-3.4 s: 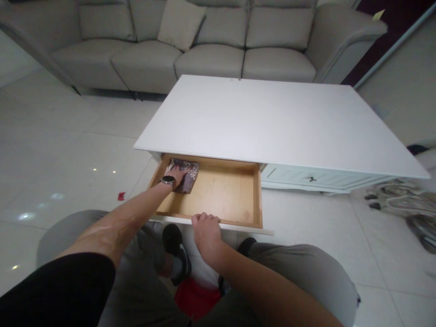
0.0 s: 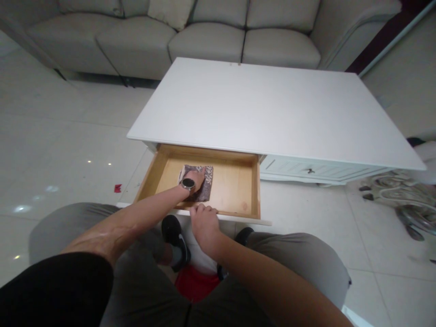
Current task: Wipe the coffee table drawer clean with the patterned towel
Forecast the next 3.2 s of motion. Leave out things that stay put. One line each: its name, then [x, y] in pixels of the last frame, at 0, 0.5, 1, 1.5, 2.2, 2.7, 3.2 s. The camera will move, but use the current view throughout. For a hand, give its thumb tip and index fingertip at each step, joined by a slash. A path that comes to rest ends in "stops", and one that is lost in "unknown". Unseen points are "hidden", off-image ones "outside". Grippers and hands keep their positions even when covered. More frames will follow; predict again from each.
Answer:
patterned brown towel: [197, 183] [183, 183] [174, 182] [175, 181] [178, 167] stops
left hand: [198, 184]/[206, 165] [184, 192]/[191, 166] [171, 183]/[182, 168] [172, 179]/[183, 166] [175, 170]/[184, 153] [176, 170]/[183, 159] [176, 172]/[184, 160]

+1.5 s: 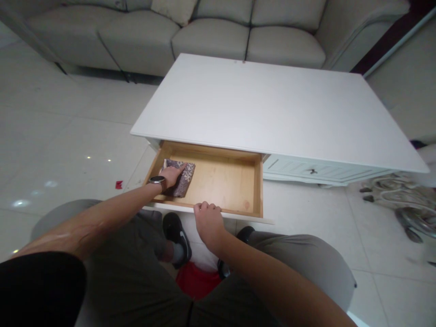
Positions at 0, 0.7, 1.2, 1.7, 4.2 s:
patterned brown towel: [178, 178] [181, 165] [182, 164] [181, 165] [237, 189]
left hand: [175, 176]/[186, 163] [178, 167]/[187, 151] [179, 167]/[186, 157] [179, 170]/[187, 158] [235, 199]/[243, 180]

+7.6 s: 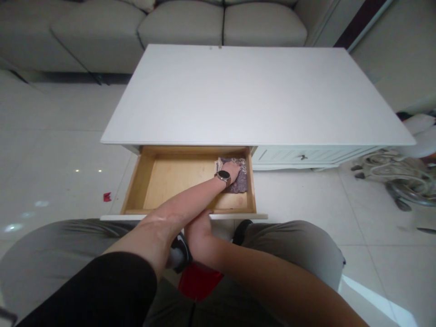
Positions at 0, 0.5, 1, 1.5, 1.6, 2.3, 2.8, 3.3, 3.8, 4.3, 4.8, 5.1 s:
patterned brown towel: [232, 175] [229, 187] [189, 185] [163, 187] [164, 187] [170, 176] [175, 168] [113, 161] [137, 166] [139, 160] [138, 167] [143, 160]
left hand: [234, 183]/[239, 166] [228, 198]/[237, 175] [189, 192]/[195, 171] [160, 196]/[168, 172] [160, 198]/[168, 173] [178, 196]/[183, 176] [173, 174]/[175, 167] [114, 169]/[119, 159] [142, 175]/[155, 166] [161, 171]/[162, 171] [155, 178]/[160, 176] [162, 165]/[165, 164]

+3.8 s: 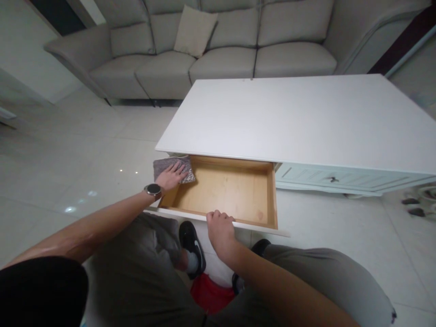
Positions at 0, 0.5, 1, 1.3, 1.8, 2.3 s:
left hand: [177, 178]/[187, 172] [190, 177]/[191, 177] [186, 182]/[189, 181] [193, 172]/[195, 172] unknown

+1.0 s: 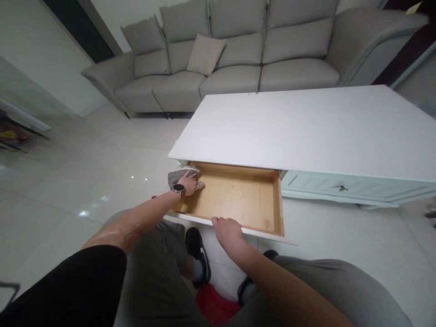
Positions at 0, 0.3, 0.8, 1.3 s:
left hand: [194, 188]/[197, 187] [201, 178]/[203, 178] unknown

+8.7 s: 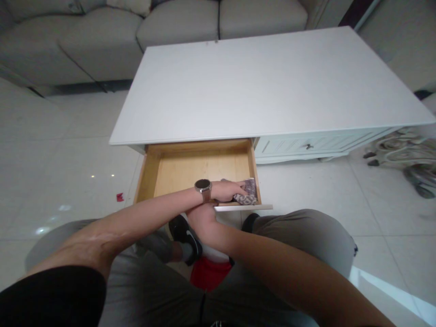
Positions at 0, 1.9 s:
patterned brown towel: [243, 192] [160, 181]
left hand: [238, 199]/[248, 203] [152, 178]/[161, 178]
right hand: [192, 209]/[191, 205] [175, 234]/[174, 235]

